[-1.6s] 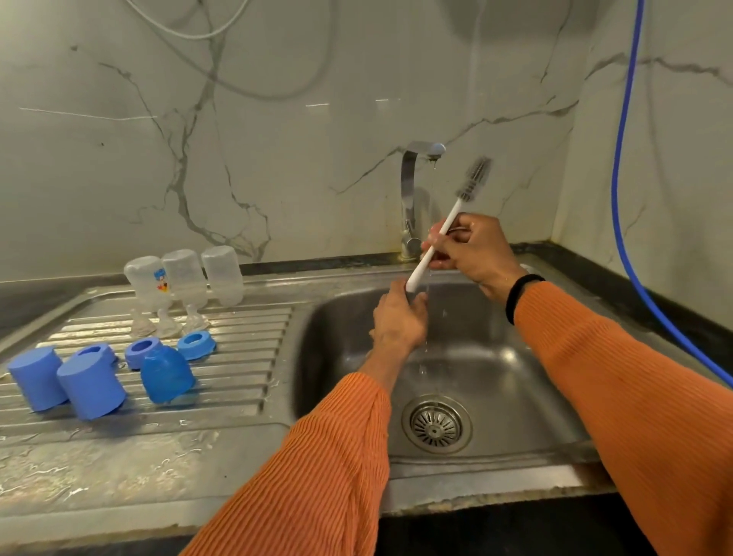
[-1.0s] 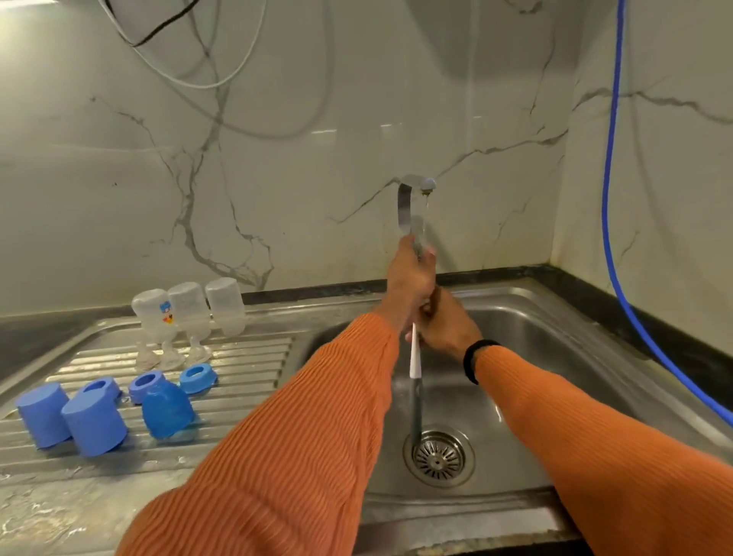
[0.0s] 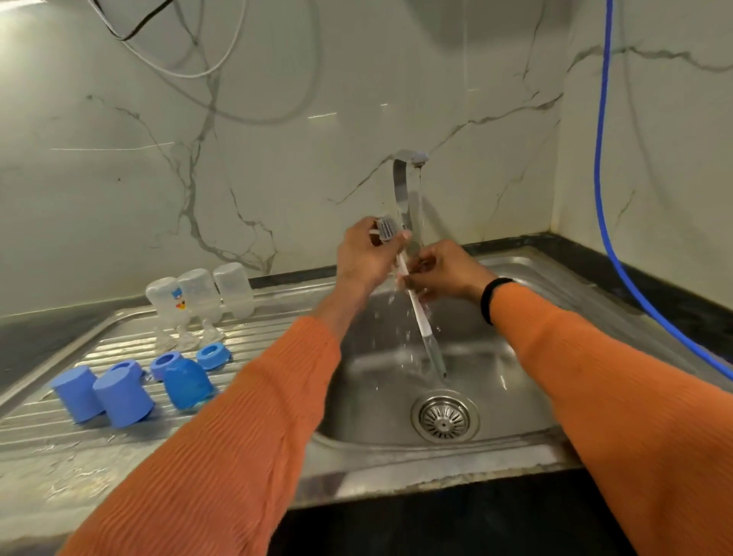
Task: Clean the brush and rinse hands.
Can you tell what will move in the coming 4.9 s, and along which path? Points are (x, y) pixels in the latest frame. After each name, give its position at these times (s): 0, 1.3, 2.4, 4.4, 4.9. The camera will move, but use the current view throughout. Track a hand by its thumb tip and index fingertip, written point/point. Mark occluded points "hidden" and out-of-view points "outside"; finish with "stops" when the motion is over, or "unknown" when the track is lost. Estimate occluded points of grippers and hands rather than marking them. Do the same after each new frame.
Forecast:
white and grey bottle brush: (415, 300) (503, 306) (573, 253) (603, 268) (603, 268)
left hand: (408, 232)/(392, 230) (370, 302)/(363, 292) (406, 310)/(394, 304) unknown
right hand: (402, 283)/(408, 279) (485, 296)/(479, 288) (593, 258)/(591, 248) (407, 243)/(402, 237) (422, 302)/(429, 292)

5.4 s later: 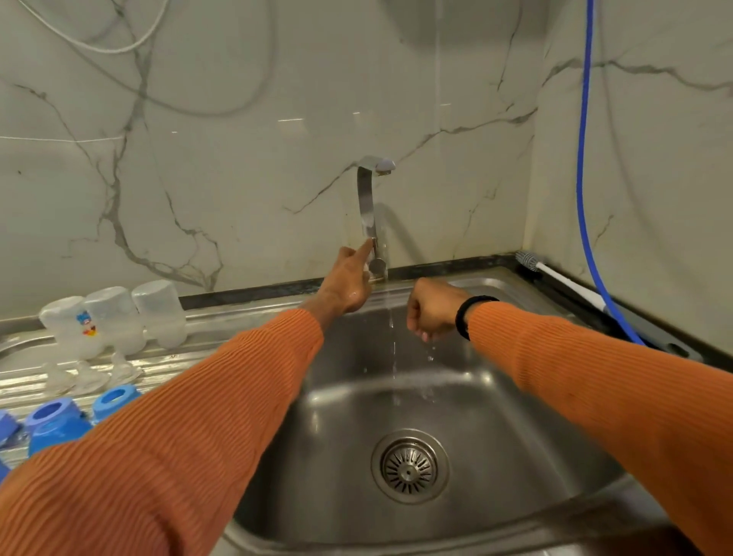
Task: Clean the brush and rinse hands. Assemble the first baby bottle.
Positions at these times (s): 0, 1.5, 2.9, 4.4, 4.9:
plain clear baby bottle: (160, 313) (160, 313) (301, 308) (404, 347) (377, 339)
left hand: (364, 276)/(371, 239) (191, 319)/(186, 307) (285, 317)/(269, 289) (285, 331)/(287, 319) (292, 334)/(288, 320)
right hand: (419, 323)/(415, 328) (240, 305)/(229, 302) (295, 292)/(289, 271) (392, 338)/(419, 329) (378, 315)/(398, 307)

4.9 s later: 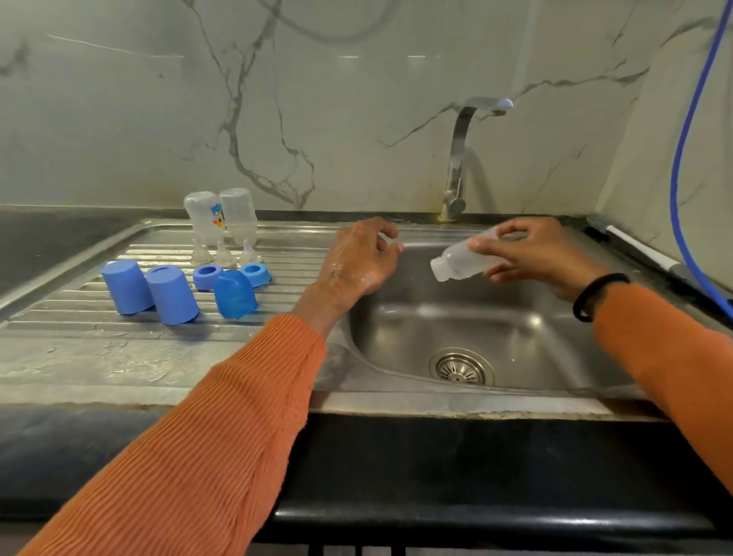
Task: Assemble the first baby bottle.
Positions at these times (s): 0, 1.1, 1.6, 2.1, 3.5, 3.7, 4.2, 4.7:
plain clear baby bottle: (466, 258) (320, 192) (315, 216) stops
light blue screw ring: (254, 274) (254, 274) (254, 274) (254, 274) (454, 205) (492, 293) (473, 253) (424, 265)
left hand: (399, 242)/(393, 232) (336, 249)/(322, 236) unknown
right hand: (473, 237)/(485, 237) (319, 209)/(339, 211) (305, 241)/(330, 221) (333, 215)/(346, 203) (465, 196)/(450, 198) (501, 295)/(512, 293) (479, 252)/(484, 239) (432, 262)/(444, 261)

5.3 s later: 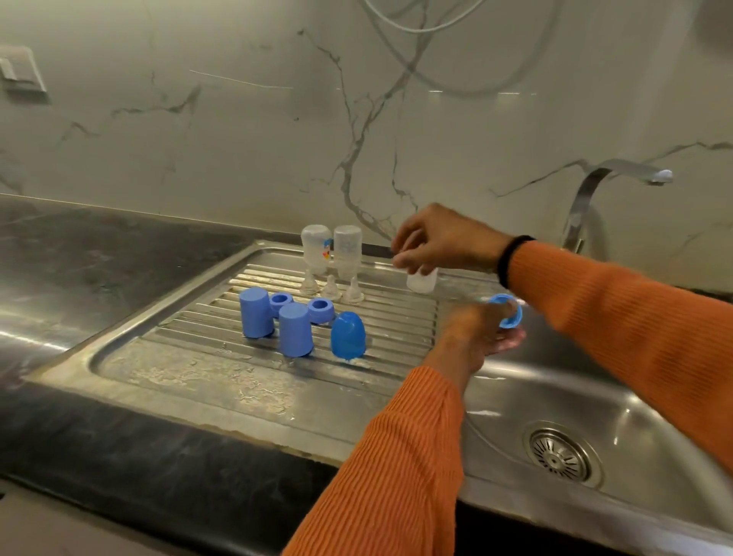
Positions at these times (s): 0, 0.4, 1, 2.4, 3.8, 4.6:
light blue screw ring: (505, 311) (507, 313) (511, 315) (529, 327) (571, 326) (585, 328)
clear silicone bottle nipple: (353, 291) (353, 291) (491, 239) (646, 336) (600, 331) (581, 327)
right hand: (397, 262)/(399, 254) (357, 292)/(356, 281) (475, 228)/(493, 228) (646, 335)/(640, 328) (597, 346)/(598, 317) (600, 338)/(597, 329)

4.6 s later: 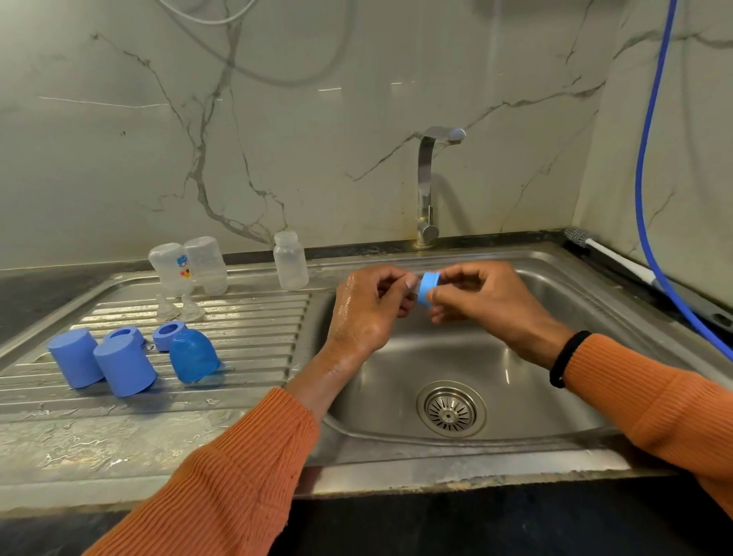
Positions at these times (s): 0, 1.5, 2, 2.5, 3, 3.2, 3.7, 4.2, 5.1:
plain clear baby bottle: (290, 260) (290, 260) (290, 260) (288, 249) (373, 284) (387, 310) (392, 299) (399, 294) (400, 300)
light blue screw ring: (428, 288) (436, 291) (444, 297) (432, 306) (452, 280) (471, 276) (456, 274) (444, 275) (441, 293)
clear silicone bottle nipple: (415, 288) (422, 283) (423, 290) (418, 296) (452, 265) (473, 262) (466, 258) (463, 270) (459, 287)
left hand: (408, 276)/(415, 280) (412, 269)/(412, 275) (403, 275)/(406, 269) (318, 251)/(265, 253) (380, 306)/(376, 248) (369, 319)/(396, 274) (407, 291)/(393, 283) (404, 280)/(395, 292) (416, 308)/(400, 280)
right hand: (429, 294)/(430, 286) (439, 274)/(426, 288) (433, 312)/(437, 296) (424, 324)/(426, 299) (441, 286)/(453, 276) (456, 282)/(473, 275) (455, 266)/(452, 267) (452, 275)/(449, 260) (449, 299)/(443, 279)

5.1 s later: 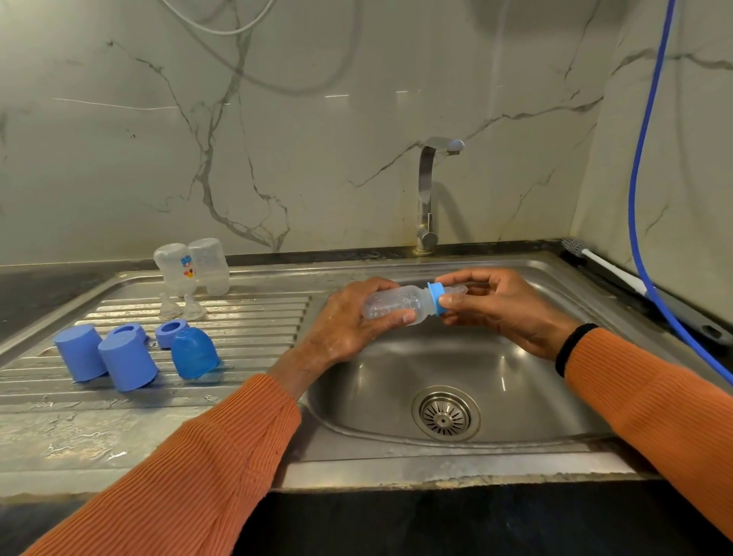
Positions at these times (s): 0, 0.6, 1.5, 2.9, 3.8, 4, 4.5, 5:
plain clear baby bottle: (397, 305) (399, 304) (394, 298) (403, 302) (406, 293) (404, 292) (410, 293) (402, 297)
light blue screw ring: (436, 298) (441, 302) (436, 299) (444, 298) (442, 293) (439, 283) (446, 298) (438, 286)
left hand: (412, 313)/(397, 285) (414, 317)/(398, 281) (409, 314)/(391, 280) (416, 318)/(402, 280) (416, 313)/(402, 273) (416, 309)/(402, 273) (424, 317)/(404, 274) (417, 315)/(401, 267)
right hand: (445, 304)/(439, 285) (442, 280)/(446, 311) (439, 309)/(434, 287) (453, 268)/(436, 298) (444, 271)/(441, 298) (435, 289)/(435, 269) (442, 278)/(438, 297) (430, 288)/(433, 289)

